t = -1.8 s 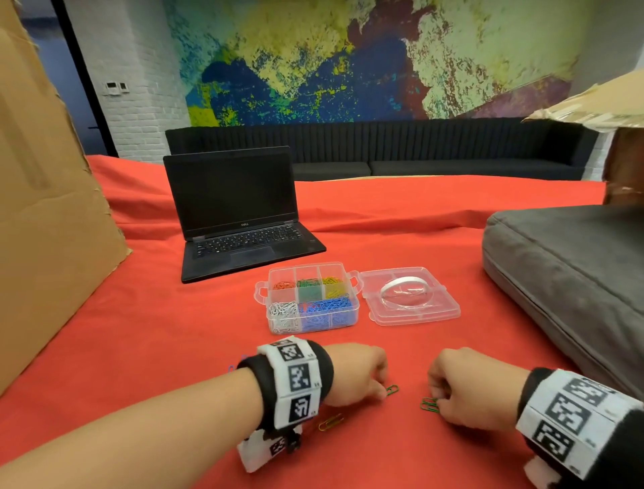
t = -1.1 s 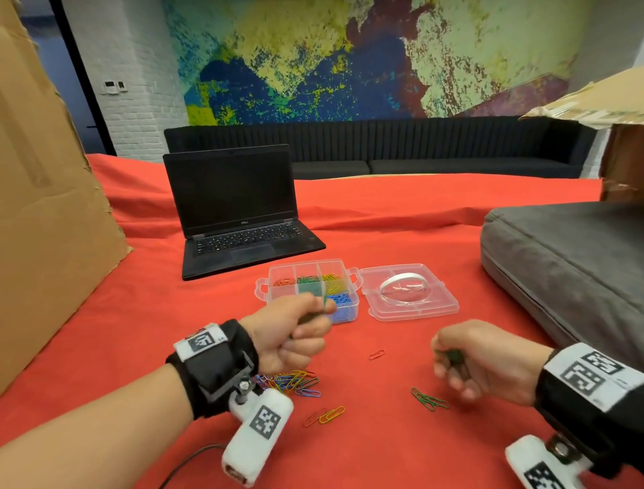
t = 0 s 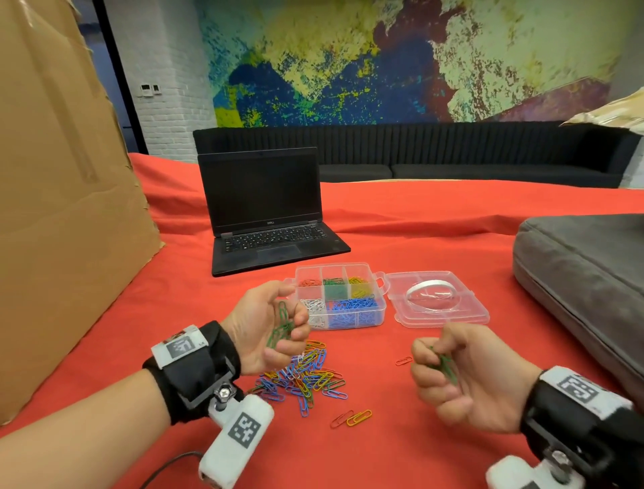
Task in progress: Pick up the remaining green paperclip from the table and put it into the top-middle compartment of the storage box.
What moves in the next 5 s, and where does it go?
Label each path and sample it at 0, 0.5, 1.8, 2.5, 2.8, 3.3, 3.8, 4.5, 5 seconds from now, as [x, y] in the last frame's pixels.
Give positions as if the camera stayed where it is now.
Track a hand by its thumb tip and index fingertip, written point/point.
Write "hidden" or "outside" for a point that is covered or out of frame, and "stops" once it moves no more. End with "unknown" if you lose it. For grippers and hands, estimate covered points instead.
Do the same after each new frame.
bunch of green paperclips: [281, 328] hidden hidden hidden hidden [223, 338] hidden hidden hidden
bunch of green paperclips: [447, 368] hidden [382, 344] hidden hidden hidden hidden hidden [355, 327]
left hand: [302, 291]/[298, 319] [301, 383]/[301, 372] [304, 399]/[300, 396] [257, 309]/[237, 321] [262, 386]/[254, 382] [240, 328]/[239, 327] [297, 368]/[287, 362] [286, 379]/[286, 356] [283, 365]/[285, 360]
right hand: [433, 352]/[434, 356] [348, 385]/[329, 393] [375, 335]/[374, 336] [336, 359]/[301, 362] [342, 356]/[313, 367] [306, 342]/[304, 348] [326, 338]/[332, 346] [328, 350]/[329, 351] [335, 312]/[340, 318]

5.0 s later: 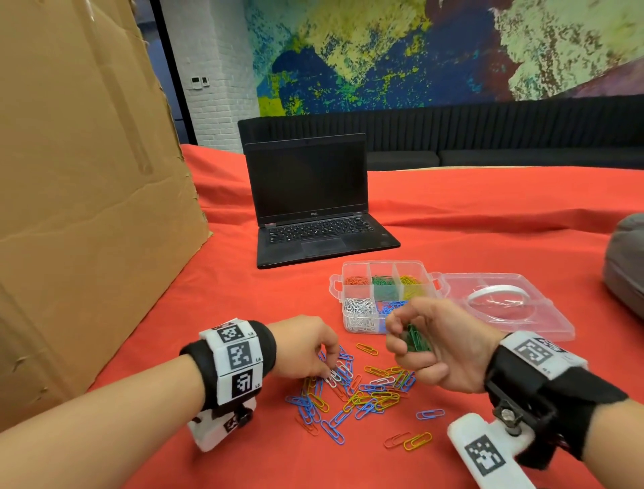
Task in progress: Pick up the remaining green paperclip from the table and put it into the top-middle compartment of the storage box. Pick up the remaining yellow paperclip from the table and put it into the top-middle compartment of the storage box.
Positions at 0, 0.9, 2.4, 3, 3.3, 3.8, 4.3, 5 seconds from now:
bunch of green paperclips: [416, 339] hidden [448, 256] [433, 257] [391, 261] hidden hidden hidden
bunch of yellow paperclips: hidden hidden hidden hidden hidden hidden [407, 381] [396, 399]
left hand: [331, 370]/[333, 364] [337, 372]/[341, 366] [390, 252]/[396, 260] [382, 232]/[386, 249] [351, 244]/[354, 254] [329, 340]/[326, 343] [314, 371]/[321, 364] [297, 375]/[301, 372]
right hand: [392, 320]/[398, 328] [390, 358]/[363, 363] [447, 231]/[423, 243] [432, 231]/[411, 246] [383, 233]/[383, 238] [400, 348]/[393, 352] [401, 356]/[400, 357] [402, 398]/[410, 408]

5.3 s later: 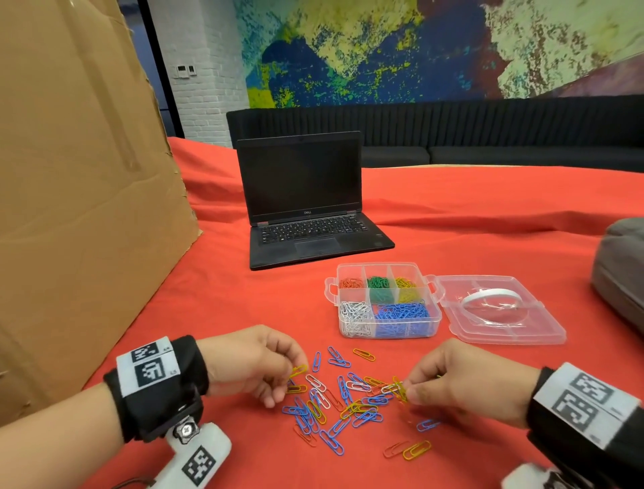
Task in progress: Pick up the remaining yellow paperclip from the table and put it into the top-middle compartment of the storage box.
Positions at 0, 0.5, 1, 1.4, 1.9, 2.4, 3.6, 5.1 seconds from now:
bunch of yellow paperclips: [298, 372] [291, 362] [285, 352] [279, 344] [286, 348] [293, 352] [340, 342] hidden
bunch of yellow paperclips: [399, 390] [412, 384] [424, 377] [435, 371] [443, 379] [452, 388] hidden hidden
left hand: [287, 376]/[302, 371] [304, 368]/[291, 371] [290, 389]/[281, 391] [284, 338]/[284, 343] [324, 410]/[318, 403] [305, 351]/[294, 348] [341, 356]/[336, 354] [349, 310]/[336, 326]
right hand: [402, 399]/[407, 411] [400, 396]/[405, 404] [395, 391]/[401, 401] [442, 362]/[432, 352] [408, 443]/[402, 441] [449, 379]/[436, 369] [420, 385]/[423, 393] [400, 390]/[409, 394]

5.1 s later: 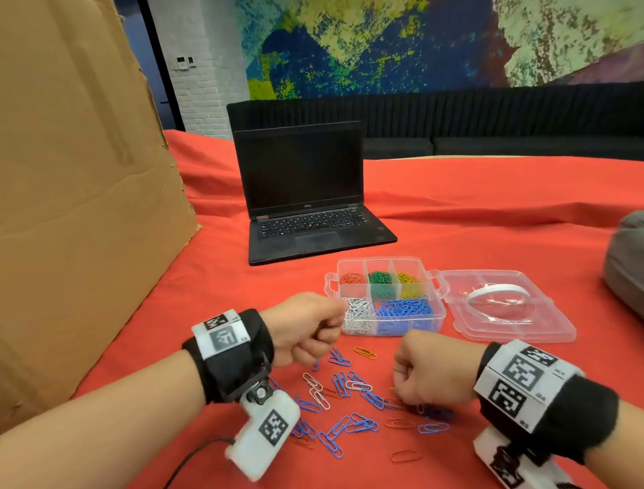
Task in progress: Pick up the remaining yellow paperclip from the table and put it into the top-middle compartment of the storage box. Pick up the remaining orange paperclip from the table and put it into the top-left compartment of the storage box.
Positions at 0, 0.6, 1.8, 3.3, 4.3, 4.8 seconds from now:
bunch of yellow paperclips: hidden [461, 328] [473, 263] hidden hidden hidden
left hand: [349, 307]/[336, 324] [357, 348]/[346, 358] [408, 238]/[402, 247] [291, 387]/[303, 383] [322, 375]/[321, 377] [287, 350]/[277, 357]
right hand: [402, 390]/[411, 394] [452, 314]/[448, 312] [471, 245]/[460, 245] [397, 413]/[391, 393] [425, 402]/[415, 405] [420, 482]/[424, 488]

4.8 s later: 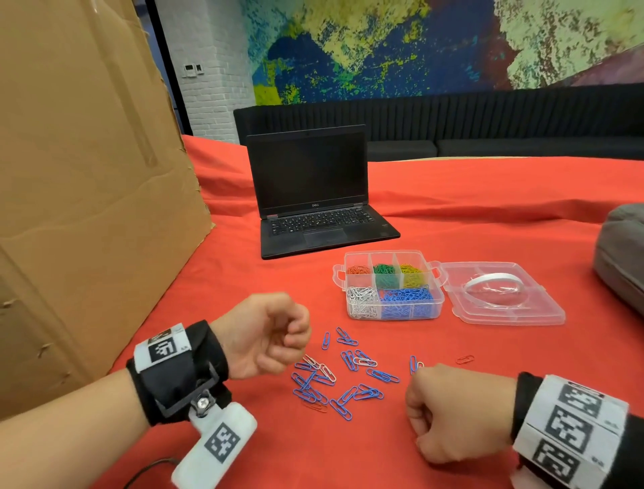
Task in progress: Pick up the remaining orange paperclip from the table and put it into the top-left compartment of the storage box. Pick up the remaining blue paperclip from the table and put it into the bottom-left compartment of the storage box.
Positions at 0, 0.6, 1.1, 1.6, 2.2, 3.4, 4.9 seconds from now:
bunch of orange paperclips: hidden hidden hidden [451, 304] [427, 253] hidden hidden
left hand: [302, 324]/[294, 329] [323, 386]/[323, 383] [320, 308]/[319, 310] [347, 282]/[342, 284] [364, 224]/[363, 242] [332, 336]/[339, 328] [319, 362]/[316, 367]
right hand: [418, 436]/[422, 442] [457, 369]/[455, 373] [466, 384]/[476, 387] [445, 289]/[432, 292] [427, 232]/[407, 241] [393, 324]/[388, 334] [365, 354]/[368, 357]

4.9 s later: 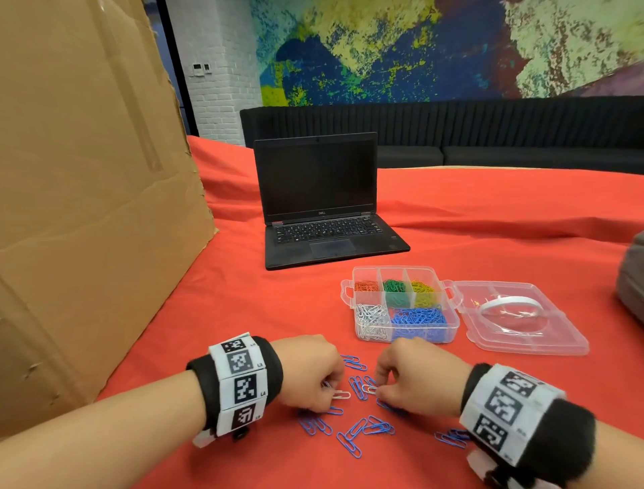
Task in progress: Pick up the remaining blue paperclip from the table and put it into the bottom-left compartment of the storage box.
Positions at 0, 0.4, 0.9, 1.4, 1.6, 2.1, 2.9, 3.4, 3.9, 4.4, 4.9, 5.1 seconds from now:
white paperclip: [340, 394] [338, 350] hidden hidden hidden hidden hidden hidden hidden hidden hidden hidden
white paperclip: [370, 389] [385, 348] [401, 301] hidden hidden hidden hidden hidden hidden hidden hidden hidden
bunch of blue paperclips: hidden hidden hidden hidden hidden [370, 388] [382, 407] [361, 413] [357, 358] [406, 304] hidden hidden
bunch of blue paperclips: hidden hidden hidden hidden hidden [456, 436] [402, 405] [390, 415] [431, 387] hidden hidden hidden
left hand: [327, 391]/[323, 396] [327, 348]/[325, 355] [368, 289]/[367, 302] [295, 403]/[318, 346] [302, 438]/[327, 358] [374, 436]/[378, 363] [392, 430]/[385, 397] [362, 402]/[366, 411] [365, 364]/[363, 353] [422, 289]/[417, 298] [393, 333]/[389, 331] [370, 449]/[369, 382]
right hand: [377, 383]/[379, 386] [390, 387]/[397, 389] [407, 310]/[410, 313] [377, 291]/[375, 296] [404, 353]/[398, 347] [459, 450]/[430, 387] [397, 425]/[401, 385] [391, 424]/[392, 406] [426, 392]/[429, 394] [428, 292]/[432, 296] [458, 431]/[443, 397] [437, 443]/[410, 396]

